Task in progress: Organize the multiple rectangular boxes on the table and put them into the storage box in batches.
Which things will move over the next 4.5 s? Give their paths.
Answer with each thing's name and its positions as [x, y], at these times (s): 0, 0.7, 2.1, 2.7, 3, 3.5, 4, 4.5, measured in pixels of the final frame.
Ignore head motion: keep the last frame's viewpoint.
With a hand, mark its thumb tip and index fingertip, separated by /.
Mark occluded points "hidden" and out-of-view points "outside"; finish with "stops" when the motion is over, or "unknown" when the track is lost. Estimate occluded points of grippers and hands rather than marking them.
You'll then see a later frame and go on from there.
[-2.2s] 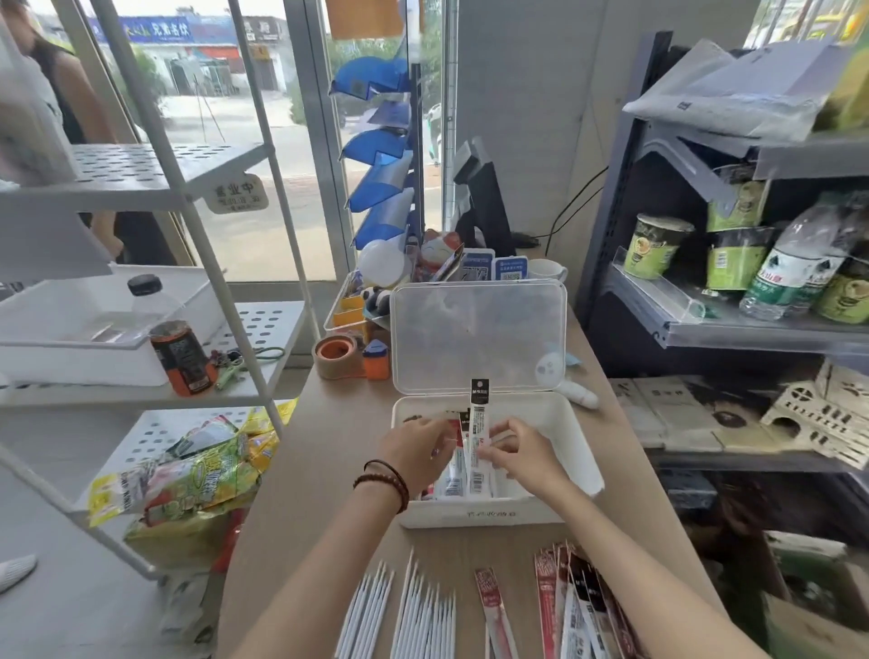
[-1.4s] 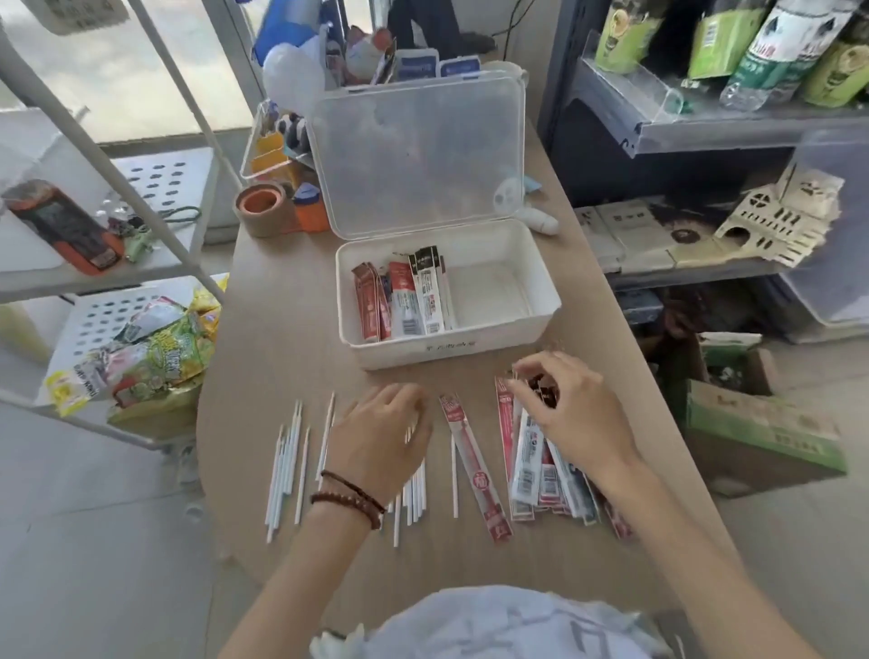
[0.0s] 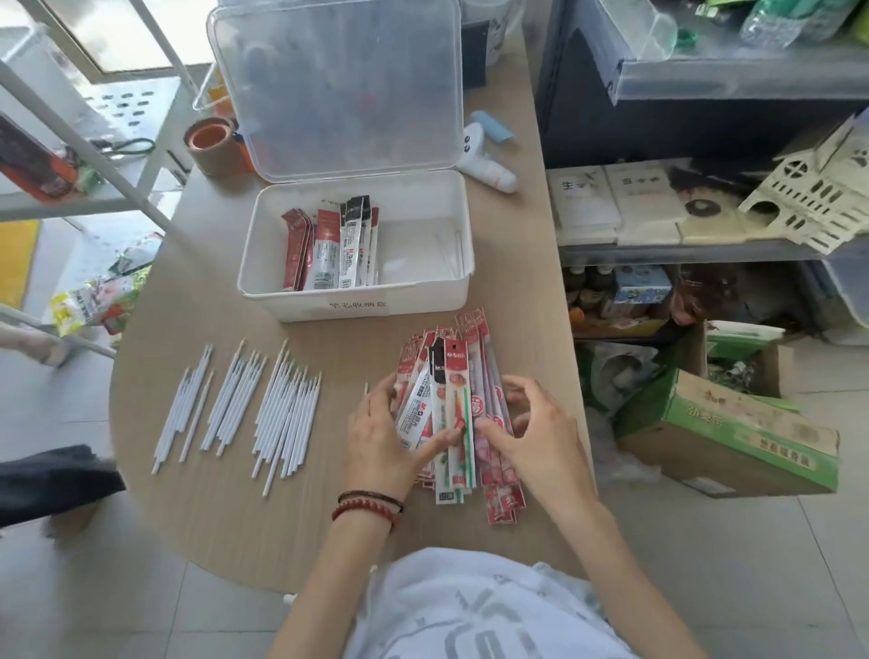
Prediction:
bunch of assorted pen refill packets: [437, 412] [447, 383] outside outside outside outside outside outside
pile of red and silver refill packets: [492, 421] [475, 422] [462, 384] stops
red refill packet: hidden hidden [296, 385] [283, 375] [254, 332] [256, 229] [283, 254] [243, 273]
left hand: [461, 430]/[396, 375] [452, 429]/[395, 374] [290, 403]/[286, 397] [261, 391]/[259, 384] [237, 349]/[235, 338] [209, 239]/[204, 233] [199, 245]/[200, 241] [207, 245]/[204, 238]
right hand: [475, 415]/[501, 372] [468, 421]/[485, 377] [300, 406]/[304, 404] [278, 394]/[282, 392] [251, 350]/[257, 344] [271, 238]/[274, 224] [286, 267]/[290, 252] [202, 233]/[224, 230]

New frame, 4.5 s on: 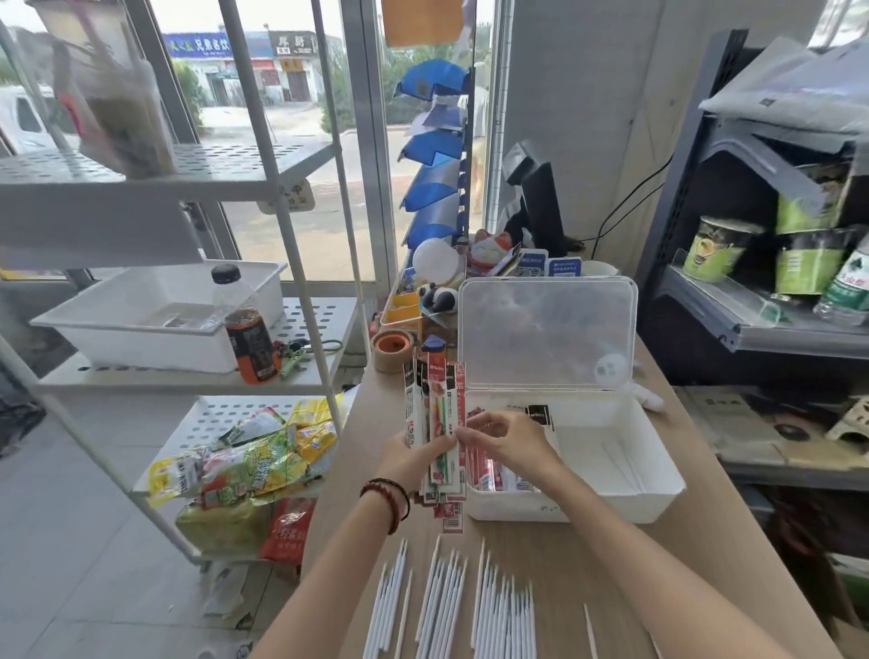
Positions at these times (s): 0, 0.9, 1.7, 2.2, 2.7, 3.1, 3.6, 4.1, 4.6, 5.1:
bunch of assorted pen refill packets: [434, 435] [413, 434] [428, 416] [474, 434] [480, 419] [474, 433] [463, 422] [431, 426] [421, 441] [444, 438]
red refill packet: [458, 424] [483, 444] [480, 460] hidden hidden hidden hidden hidden hidden hidden
white refill packet with black top: hidden hidden [448, 406] [512, 425] [554, 440] [546, 451] [554, 470] [554, 470] hidden hidden
red refill packet: hidden hidden hidden hidden [502, 430] [496, 446] [495, 442] [496, 410] [478, 441] [486, 458]
left hand: [455, 441]/[449, 434] [439, 444]/[426, 439] [453, 426]/[446, 420] [503, 441]/[493, 433] [507, 426]/[495, 419] [500, 436]/[484, 431] [498, 431]/[486, 423] [459, 437]/[449, 434] [455, 447]/[442, 444] [476, 451]/[465, 445]
right hand: [457, 431]/[463, 428] [482, 452]/[489, 430] [444, 414]/[453, 405] [515, 422]/[526, 404] [559, 443]/[562, 421] [550, 451]/[562, 435] [504, 432]/[507, 424] [502, 408]/[507, 399] [478, 435]/[475, 429] [457, 413]/[468, 414]

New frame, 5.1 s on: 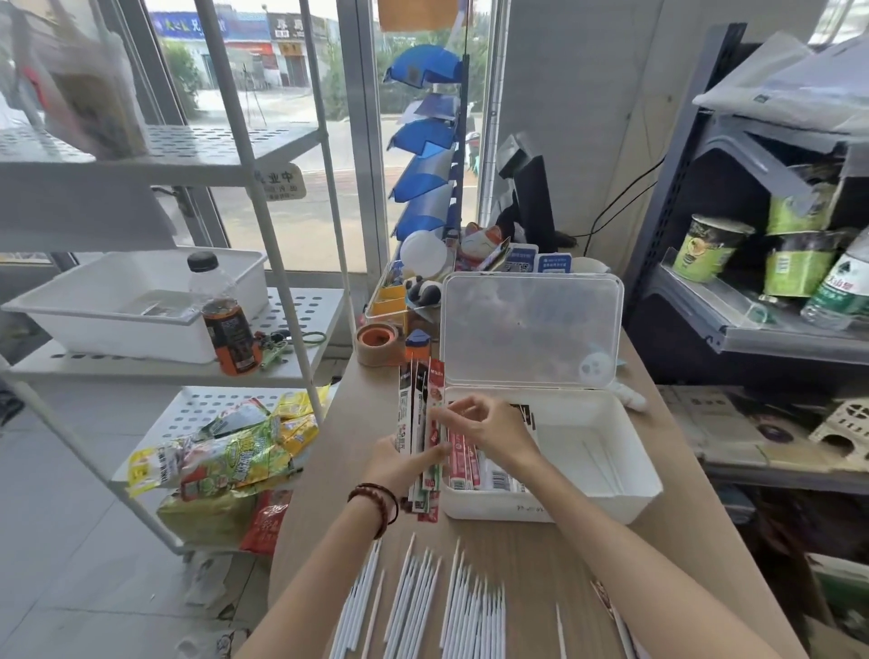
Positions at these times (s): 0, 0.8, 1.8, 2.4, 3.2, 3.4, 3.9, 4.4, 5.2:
bunch of assorted pen refill packets: [420, 435] [457, 432] [410, 431] [446, 427] [460, 434] [471, 429] [430, 428] [410, 437] [399, 437]
white refill packet with red top: hidden [492, 427] [463, 443] [552, 443] [526, 448] [531, 465] [531, 465] hidden hidden
green and white refill packet with black top: hidden hidden hidden [459, 433] [476, 443] [498, 450] [518, 437] [504, 437] [499, 450]
white barcode refill packet with black top: hidden hidden hidden hidden hidden hidden [448, 425] [412, 436] [518, 434]
left hand: [451, 449]/[442, 442] [486, 447]/[476, 434] [435, 424]/[431, 432] [470, 422]/[465, 424] [488, 434]/[482, 437] [510, 441]/[500, 433] [461, 430]/[451, 428] [440, 441]/[431, 439] [425, 430]/[421, 434]
right hand: [433, 410]/[446, 411] [488, 417]/[488, 415] [462, 446]/[474, 427] [554, 437]/[562, 426] [524, 421]/[533, 419] [506, 416]/[512, 423] [515, 411]/[514, 415] [491, 429]/[496, 423] [525, 440]/[521, 411]

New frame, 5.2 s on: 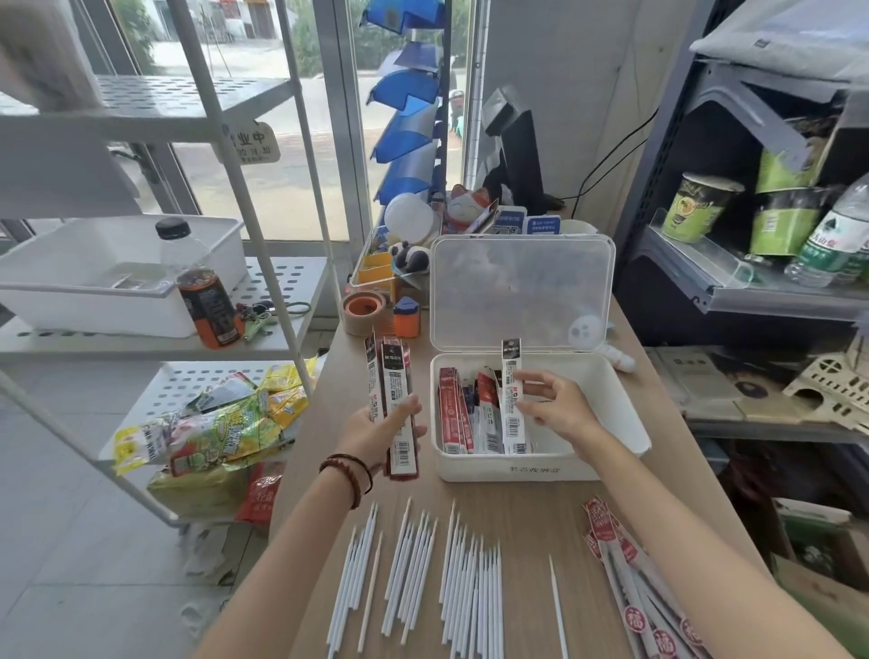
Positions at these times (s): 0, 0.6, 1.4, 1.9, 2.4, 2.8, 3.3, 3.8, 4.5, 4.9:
bunch of assorted pen refill packets: [392, 405] [423, 402] [456, 409] [455, 408] [451, 416] [448, 422] [449, 420] [447, 415] [416, 417] [412, 409]
white barcode refill packet with black top: [513, 397] [526, 402] [538, 393] [538, 393] [538, 393] [538, 393] [538, 393] hidden hidden hidden
white barcode refill packet with black top: [399, 408] [478, 390] [575, 397] [579, 405] [575, 391] [563, 393] [580, 390] [573, 384] [562, 373] [562, 373]
pink and silver refill packet: hidden hidden hidden hidden [468, 414] [466, 419] [467, 418] [506, 392] [491, 409] [484, 410]
left hand: [418, 397]/[414, 402] [450, 402]/[448, 404] [485, 430]/[483, 420] [492, 424]/[483, 414] [476, 422]/[468, 416] [472, 429]/[463, 422] [475, 426]/[464, 423] [477, 416]/[468, 414] [423, 399]/[439, 410] [414, 383]/[433, 401]
right hand: [517, 403]/[513, 375] [527, 414]/[518, 389] [471, 403]/[480, 395] [484, 402]/[491, 397] [528, 384]/[533, 378] [526, 401]/[524, 395] [511, 391]/[518, 384] [504, 376]/[501, 383] [488, 402]/[490, 398] [483, 403]/[484, 395]

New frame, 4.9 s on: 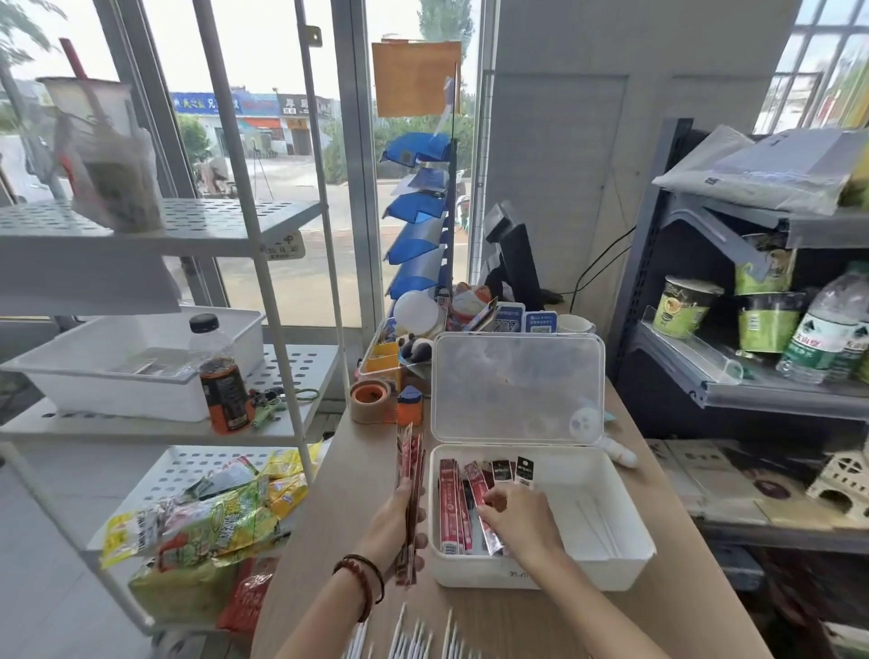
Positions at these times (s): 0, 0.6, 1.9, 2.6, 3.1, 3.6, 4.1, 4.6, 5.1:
bunch of assorted pen refill packets: [407, 504] [411, 503] [404, 508] [408, 493] [418, 488] [432, 483] [452, 493] [436, 484] [406, 482]
red refill packet: hidden [445, 524] [451, 507] [451, 507] [451, 507] hidden hidden hidden hidden
red refill packet: hidden [418, 496] [421, 500] [499, 470] [490, 500] [482, 496] stops
red refill packet: hidden hidden hidden hidden hidden hidden [491, 469] [508, 470] [502, 492]
green and white refill packet with red top: hidden hidden hidden [424, 493] [429, 491] [440, 482] [465, 495] [451, 485] [420, 484]
left hand: [411, 476]/[429, 495] [435, 500]/[432, 500] [438, 508]/[426, 501] [434, 486]/[426, 483] [437, 488]/[435, 488] [449, 480]/[446, 480] [474, 488]/[467, 483] [457, 478]/[451, 473] [427, 475]/[421, 472]
right hand: [481, 498]/[482, 490] [462, 488]/[461, 502] [460, 474]/[468, 469] [504, 455]/[507, 448] [494, 493]/[493, 487] [468, 479]/[464, 477] [474, 495]/[478, 479] [490, 480]/[498, 485] [504, 496]/[506, 470]

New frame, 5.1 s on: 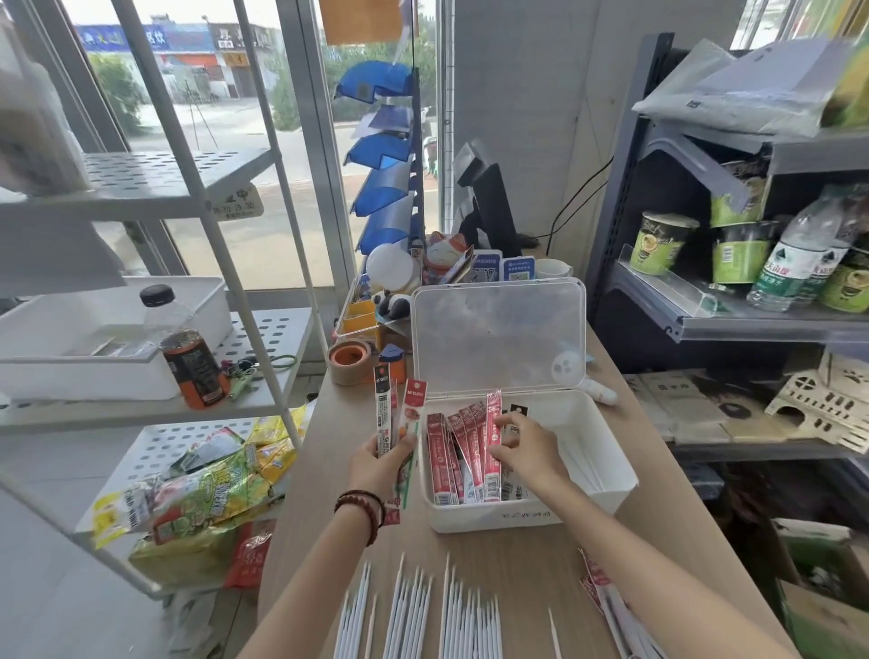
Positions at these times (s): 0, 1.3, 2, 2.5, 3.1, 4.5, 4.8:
bunch of assorted pen refill packets: [395, 442] [371, 444] [383, 446] [384, 447] [380, 457] [425, 460] [433, 472]
red refill packet: [472, 448] [472, 448] [472, 451] [485, 437] [444, 451] hidden hidden
red refill packet: [493, 446] [443, 451] [442, 450] [442, 450] [442, 450] hidden hidden
green and white refill packet with red top: [409, 442] [383, 442] [396, 446] [396, 446] [393, 454] [447, 454] [458, 462]
left hand: [415, 433]/[409, 430] [390, 432]/[384, 429] [402, 435]/[397, 433] [402, 436]/[399, 436] [400, 444]/[397, 445] [459, 452]/[455, 456] [468, 455]/[464, 476]
right hand: [493, 445]/[493, 420] [439, 470]/[456, 440] [462, 477]/[485, 460] [474, 447]/[489, 440] [435, 467]/[442, 437] [457, 445]/[453, 439] [460, 449]/[450, 436]

